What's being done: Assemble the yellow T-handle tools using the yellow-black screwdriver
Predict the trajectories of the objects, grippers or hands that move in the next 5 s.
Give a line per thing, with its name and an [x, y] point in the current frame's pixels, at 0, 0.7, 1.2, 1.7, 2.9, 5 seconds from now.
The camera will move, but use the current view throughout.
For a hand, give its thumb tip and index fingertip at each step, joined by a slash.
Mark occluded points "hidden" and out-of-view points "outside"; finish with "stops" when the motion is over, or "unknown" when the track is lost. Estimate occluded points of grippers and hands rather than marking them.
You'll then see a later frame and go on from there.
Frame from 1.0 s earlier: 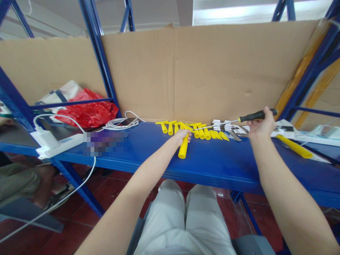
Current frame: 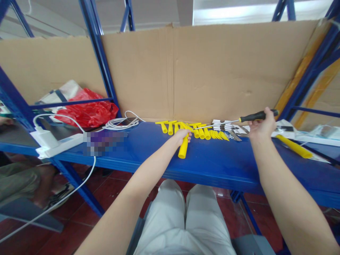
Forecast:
yellow-black screwdriver: [243, 119] [242, 119] [233, 113] [233, 118] [233, 118] [229, 119]
yellow T-handle tool: [184, 140] [184, 140] [183, 139] [182, 139] [182, 140] [177, 138]
left hand: [193, 131]/[191, 129] [191, 132]/[191, 130] [188, 132]/[188, 129] [187, 131]/[187, 129] [188, 132]/[189, 130] [184, 133]/[185, 131]
right hand: [264, 109]/[265, 113] [262, 108]/[264, 113] [257, 100]/[252, 106] [257, 111]/[254, 115] [260, 102]/[257, 114] [251, 110]/[251, 114]

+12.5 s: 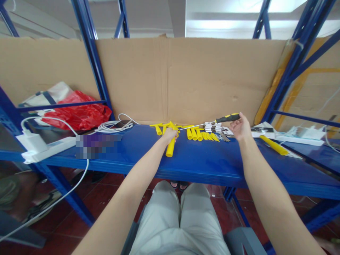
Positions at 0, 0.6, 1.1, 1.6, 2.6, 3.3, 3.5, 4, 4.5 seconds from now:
yellow-black screwdriver: [218, 120] [217, 121] [216, 120] [217, 121] [216, 119] [220, 123] [218, 124] [207, 129] [198, 139]
right hand: [240, 107]/[238, 119] [241, 107]/[240, 120] [237, 107]/[237, 119] [238, 107]/[239, 121] [239, 107]/[235, 117] [242, 112]/[239, 119] [238, 112]/[237, 120] [218, 120]/[220, 124] [204, 143]/[208, 138]

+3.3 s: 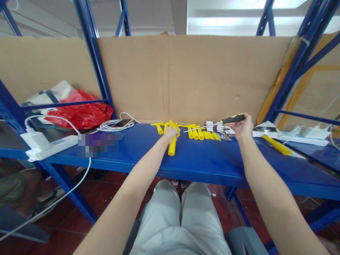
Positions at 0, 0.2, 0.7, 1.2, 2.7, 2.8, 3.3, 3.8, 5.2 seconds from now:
yellow-black screwdriver: [222, 122] [220, 123] [209, 128] [199, 139] stops
yellow T-handle tool: [173, 139] [173, 139] [173, 138] [174, 139] [177, 129] stops
left hand: [177, 132]/[179, 130] [177, 131]/[178, 130] [177, 130]/[178, 129] [179, 131]/[180, 130] [192, 139]/[201, 134] [192, 138]/[200, 133] [191, 137]/[197, 133] [192, 135]/[196, 132] [194, 134]/[200, 130]
right hand: [244, 111]/[241, 118] [241, 111]/[240, 119] [220, 119]/[222, 123] [206, 143]/[209, 137] [222, 138]/[219, 138] [223, 139]/[219, 139] [220, 140]/[219, 142] [215, 128]/[214, 130] [200, 130]/[204, 129]

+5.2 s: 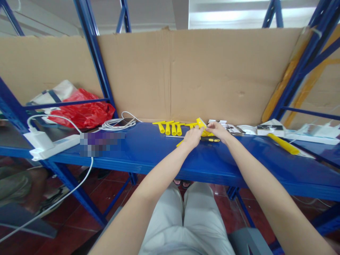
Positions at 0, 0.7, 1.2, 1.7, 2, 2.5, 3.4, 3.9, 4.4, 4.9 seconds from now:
left hand: [197, 133]/[203, 129] [194, 134]/[201, 125] [193, 135]/[203, 125] [196, 133]/[196, 114] [200, 133]/[194, 114] [201, 135]/[198, 117] [204, 138]/[202, 118] stops
right hand: [202, 128]/[207, 127] [203, 125]/[208, 129] [205, 125]/[210, 129] [225, 129]/[225, 131] [230, 136]/[229, 137] [228, 137]/[226, 136] [225, 138]/[227, 139] [226, 138]/[225, 139] [226, 138]/[224, 139] [224, 137]/[223, 136]

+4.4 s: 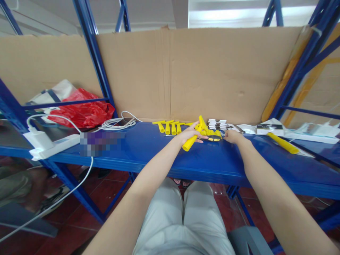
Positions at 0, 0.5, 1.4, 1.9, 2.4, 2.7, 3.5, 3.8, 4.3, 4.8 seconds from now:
left hand: [204, 137]/[201, 118] [203, 138]/[201, 118] [202, 138]/[201, 118] [202, 138]/[201, 119] [200, 139]/[200, 122] [202, 140]/[202, 123] [202, 140]/[204, 123] [203, 140]/[205, 123] [199, 133]/[195, 118] [196, 131]/[186, 120]
right hand: [225, 138]/[224, 139] [223, 137]/[223, 136] [225, 137]/[222, 138] [224, 137]/[222, 140] [209, 125]/[213, 123] [203, 124]/[209, 122] [204, 124]/[207, 120] [204, 124]/[206, 121] [207, 126]/[208, 125] [214, 141]/[211, 137]

